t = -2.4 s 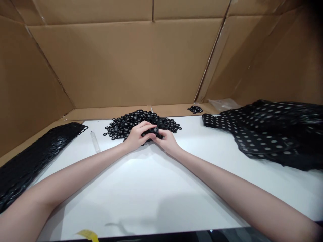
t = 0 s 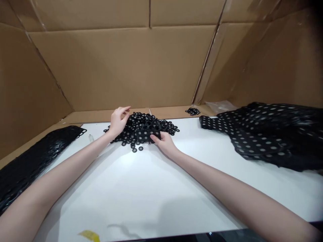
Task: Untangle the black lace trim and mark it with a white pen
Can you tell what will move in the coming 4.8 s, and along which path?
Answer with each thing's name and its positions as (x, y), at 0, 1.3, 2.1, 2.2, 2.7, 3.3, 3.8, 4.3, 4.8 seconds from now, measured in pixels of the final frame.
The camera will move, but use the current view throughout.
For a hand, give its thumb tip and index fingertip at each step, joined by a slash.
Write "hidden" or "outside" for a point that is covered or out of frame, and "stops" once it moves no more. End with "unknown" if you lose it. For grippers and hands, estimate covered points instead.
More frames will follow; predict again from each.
black perforated lace strip: (146, 135) (152, 134) (152, 134) (152, 134) (153, 134) (149, 135) (149, 133) (153, 135) (153, 137)
left hand: (129, 114)/(131, 108) (149, 134)/(151, 130) (148, 134)/(149, 137) (149, 135)/(150, 134) (149, 135)/(147, 133) (143, 125)/(139, 124) (137, 117)/(138, 113) (156, 137)/(159, 133) (153, 133)/(159, 135)
right hand: (151, 135)/(153, 140) (152, 133)/(154, 136) (152, 134)/(152, 136) (152, 134)/(152, 136) (151, 135)/(151, 137) (151, 137)/(152, 141) (148, 135)/(150, 138) (150, 139)/(152, 142) (149, 138)/(160, 143)

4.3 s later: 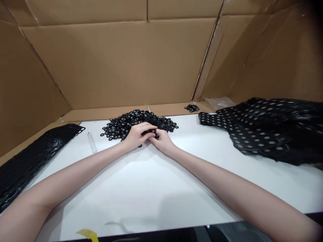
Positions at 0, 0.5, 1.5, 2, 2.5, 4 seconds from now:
left hand: (154, 134)/(158, 130) (151, 129)/(157, 132) (143, 120)/(147, 124) (128, 110)/(131, 108) (148, 132)/(152, 123) (150, 184)/(167, 175)
right hand: (148, 136)/(150, 139) (148, 135)/(159, 140) (148, 136)/(146, 142) (147, 131)/(148, 136) (154, 125)/(153, 130) (148, 132)/(150, 136)

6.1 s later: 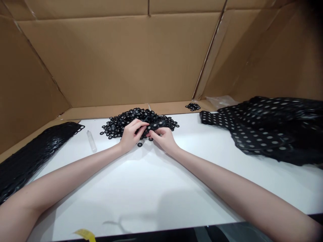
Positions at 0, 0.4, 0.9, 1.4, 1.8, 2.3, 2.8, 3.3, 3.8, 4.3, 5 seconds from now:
left hand: (145, 127)/(149, 126) (148, 132)/(151, 131) (146, 129)/(148, 132) (145, 128)/(146, 131) (133, 112)/(135, 118) (144, 125)/(151, 119) (147, 129)/(150, 126) (148, 131)/(150, 126) (146, 132)/(154, 124) (142, 126)/(149, 127) (145, 127)/(150, 127)

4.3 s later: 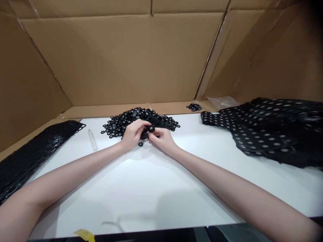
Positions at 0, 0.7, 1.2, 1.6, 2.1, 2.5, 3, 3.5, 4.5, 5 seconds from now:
black perforated lace strip: (149, 130) (149, 130) (151, 131) (151, 132) (147, 132) (152, 131) (150, 130) (147, 129) (41, 108) (20, 152)
left hand: (144, 125)/(150, 126) (147, 127)/(151, 127) (149, 130)/(151, 131) (149, 129)/(151, 133) (144, 125)/(146, 128) (132, 113)/(134, 117) (132, 118)/(135, 119) (146, 134)/(155, 123) (32, 69)/(28, 68) outside/(5, 161)
right hand: (149, 135)/(150, 140) (150, 132)/(151, 138) (152, 135)/(150, 141) (151, 134)/(151, 142) (150, 136)/(151, 144) (151, 138)/(150, 144) (149, 135)/(148, 139) (150, 129)/(149, 134) (140, 151)/(134, 151) (140, 151)/(134, 151)

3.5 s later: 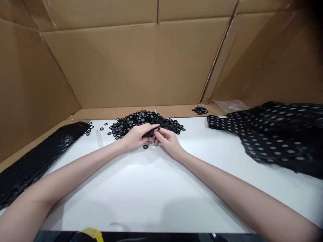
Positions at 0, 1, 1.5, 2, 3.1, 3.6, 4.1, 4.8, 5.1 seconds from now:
black perforated lace strip: (152, 132) (57, 111) (37, 150) (36, 157) hidden hidden hidden hidden hidden
handful of small black rings: (97, 127) (97, 127) (97, 127) (97, 127) (102, 127) (104, 124) (103, 123) (102, 121) (112, 125)
left hand: (151, 137)/(160, 126) (52, 77)/(48, 76) (18, 154)/(24, 157) (57, 145)/(62, 144) (105, 124)/(105, 126) (108, 121)/(109, 122) (98, 119)/(100, 118) (101, 122)/(105, 119) (115, 126)/(116, 125)
right hand: (154, 132)/(154, 137) (145, 154)/(139, 153) (145, 153)/(139, 153) (145, 153)/(139, 153) (145, 152)/(139, 152) (146, 153)/(139, 152) (146, 152)/(139, 152) (146, 152)/(139, 152) (145, 149)/(140, 147)

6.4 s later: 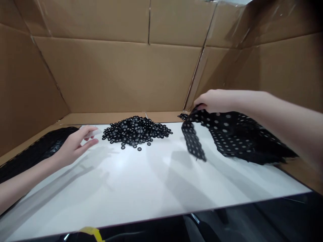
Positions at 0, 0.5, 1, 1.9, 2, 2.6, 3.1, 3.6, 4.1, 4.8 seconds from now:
black dotted lace sheet: (198, 122) (126, 171) (118, 165) (120, 158) stops
white pen: (92, 134) (99, 159) (96, 152) (133, 141) (133, 142) (132, 142) (131, 144) (133, 148) (129, 147) (132, 153)
left hand: (97, 139)/(98, 133) (113, 174)/(108, 178) (103, 157)/(97, 156) (138, 131)/(143, 146) (138, 131)/(143, 146) (143, 137)/(144, 149) (140, 146)/(141, 154) (142, 149)/(142, 157) (140, 149)/(142, 156) (143, 153)/(143, 162)
right hand: (200, 108)/(196, 110) (135, 148)/(148, 149) (146, 159)/(143, 155) (150, 151)/(151, 151) (150, 151)/(152, 151) (148, 151)/(150, 151) (150, 151)/(152, 151) (150, 150)/(152, 151) (149, 157)/(150, 153) (150, 157)/(154, 152)

